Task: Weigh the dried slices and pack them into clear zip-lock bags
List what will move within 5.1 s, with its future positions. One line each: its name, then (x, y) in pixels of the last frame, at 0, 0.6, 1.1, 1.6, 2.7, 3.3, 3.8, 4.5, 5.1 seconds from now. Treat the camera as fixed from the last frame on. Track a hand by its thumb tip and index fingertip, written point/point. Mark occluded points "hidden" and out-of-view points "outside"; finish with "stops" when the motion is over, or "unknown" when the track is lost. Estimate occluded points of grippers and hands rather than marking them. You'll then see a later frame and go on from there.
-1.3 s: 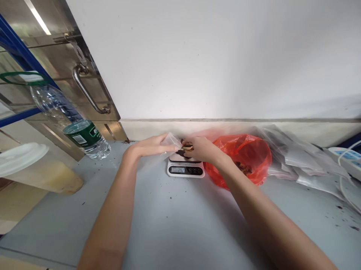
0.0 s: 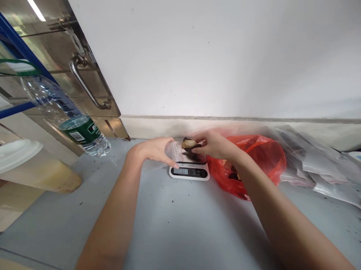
clear zip-lock bag: (168, 154) (168, 154) (163, 152) (160, 152) (178, 146) (190, 143) (192, 139) (194, 150) (202, 153)
bunch of dried slices: (190, 145) (188, 139) (157, 161) (151, 161) (176, 160) (190, 157) (189, 154) (192, 165) (199, 166)
left hand: (181, 168)/(175, 150) (185, 164)/(180, 144) (179, 154)/(176, 138) (175, 154)/(173, 139) (189, 137)/(194, 123) (193, 121)/(191, 126) (182, 120)/(180, 130) (191, 129)/(189, 139) (197, 128)/(197, 136)
right hand: (194, 151)/(188, 151) (188, 146)/(186, 145) (187, 136)/(183, 134) (189, 147)/(181, 152) (190, 134)/(187, 132) (199, 127)/(212, 133) (212, 133)/(223, 138) (209, 137)/(225, 145) (212, 132)/(225, 143)

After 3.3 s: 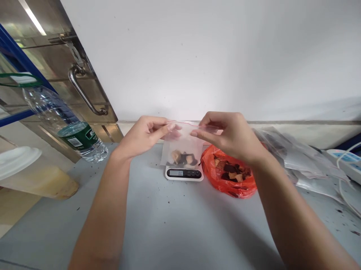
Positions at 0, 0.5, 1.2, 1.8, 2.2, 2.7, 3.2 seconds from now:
clear zip-lock bag: (182, 146) (183, 143) (186, 152) (192, 154) (192, 155) (185, 148) (193, 156)
bunch of dried slices: (183, 158) (181, 155) (184, 166) (190, 166) (190, 166) (182, 160) (191, 165)
left hand: (184, 126)/(183, 131) (174, 125)/(173, 134) (183, 133)/(182, 142) (188, 133)/(188, 139) (192, 136)/(189, 147) (171, 132)/(170, 141) (208, 137)/(207, 145)
right hand: (189, 131)/(202, 136) (200, 136)/(211, 141) (198, 140)/(213, 146) (201, 135)/(213, 145) (193, 137)/(197, 143) (214, 129)/(221, 135) (201, 157)/(192, 154)

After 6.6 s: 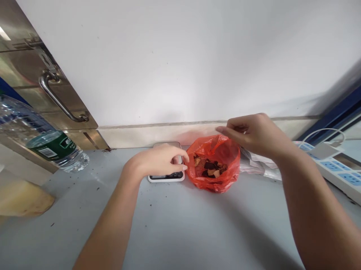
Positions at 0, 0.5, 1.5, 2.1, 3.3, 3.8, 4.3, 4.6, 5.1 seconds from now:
clear zip-lock bag: hidden (256, 142) (222, 153) (179, 149) (177, 155) (179, 154) (180, 147) (181, 148) (183, 135)
left hand: (186, 170)/(189, 169) (222, 204)/(222, 191) (198, 135)/(193, 141) (166, 131)/(161, 127) (185, 155)/(186, 163) (183, 155)/(184, 163) (173, 147)/(175, 154) (182, 150)/(183, 158) (169, 122)/(169, 120)
right hand: (218, 129)/(238, 141) (239, 132)/(240, 128) (204, 137)/(213, 126) (190, 153)/(202, 151) (183, 155)/(184, 156) (187, 154)/(191, 156) (198, 147)/(201, 150) (193, 150)/(185, 151) (187, 148)/(185, 122)

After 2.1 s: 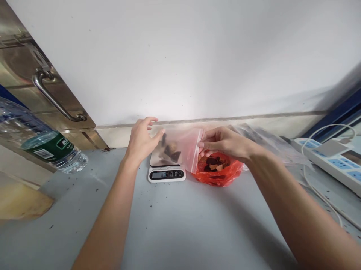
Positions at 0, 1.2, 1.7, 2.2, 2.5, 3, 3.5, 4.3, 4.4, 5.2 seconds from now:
clear zip-lock bag: (178, 149) (177, 155) (178, 154) (179, 147) (181, 147) (183, 134) (196, 137) (213, 121) (213, 121) (140, 134)
left hand: (165, 130)/(160, 126) (185, 155)/(186, 164) (182, 155)/(184, 163) (172, 147)/(174, 154) (181, 150)/(183, 158) (168, 121)/(167, 118) (181, 124)/(177, 122) (199, 111)/(199, 110) (197, 109)/(197, 109) (127, 135)/(126, 140)
right hand: (190, 153)/(203, 151) (183, 155)/(184, 156) (187, 154)/(191, 156) (198, 147)/(201, 149) (193, 149)/(185, 151) (187, 148)/(185, 120) unknown

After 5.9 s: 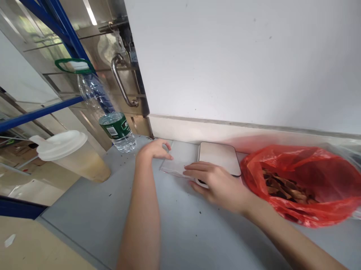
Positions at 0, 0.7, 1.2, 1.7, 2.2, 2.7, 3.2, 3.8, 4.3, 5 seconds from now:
clear zip-lock bag: (178, 160) (196, 158) stops
clear zip-lock bag: hidden outside outside outside outside (272, 146) (256, 160) (253, 160) (252, 160) (255, 156)
left hand: (173, 159)/(169, 151) (286, 177)/(282, 169) (317, 191)/(293, 184) (289, 172)/(280, 165) (334, 134)/(315, 105) (259, 116)/(242, 123) (283, 169)/(261, 172) (266, 168)/(266, 180) (270, 167)/(264, 178) (257, 161)/(258, 169)
right hand: (190, 181)/(182, 180) outside outside outside outside outside/(324, 159) (290, 169)/(311, 176) (286, 168)/(286, 170) (278, 168)/(278, 171) (294, 165)/(313, 160)

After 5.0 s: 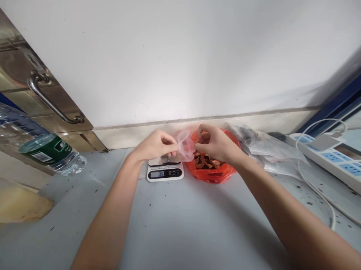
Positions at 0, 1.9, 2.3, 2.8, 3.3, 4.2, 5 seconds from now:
clear zip-lock bag: (179, 147) (213, 122) (199, 138) (160, 138) (130, 163) (134, 166) (137, 162)
left hand: (175, 151)/(176, 157) (196, 119)/(184, 116) (184, 117)/(178, 128) (134, 130)/(136, 139) (128, 154)/(123, 159) (142, 154)/(145, 146) (204, 153)/(210, 157)
right hand: (196, 147)/(203, 141) (220, 133)/(225, 139) (205, 134)/(217, 132) (178, 134)/(181, 137) (131, 175)/(132, 179) (162, 169)/(163, 175) (250, 115)/(252, 127)

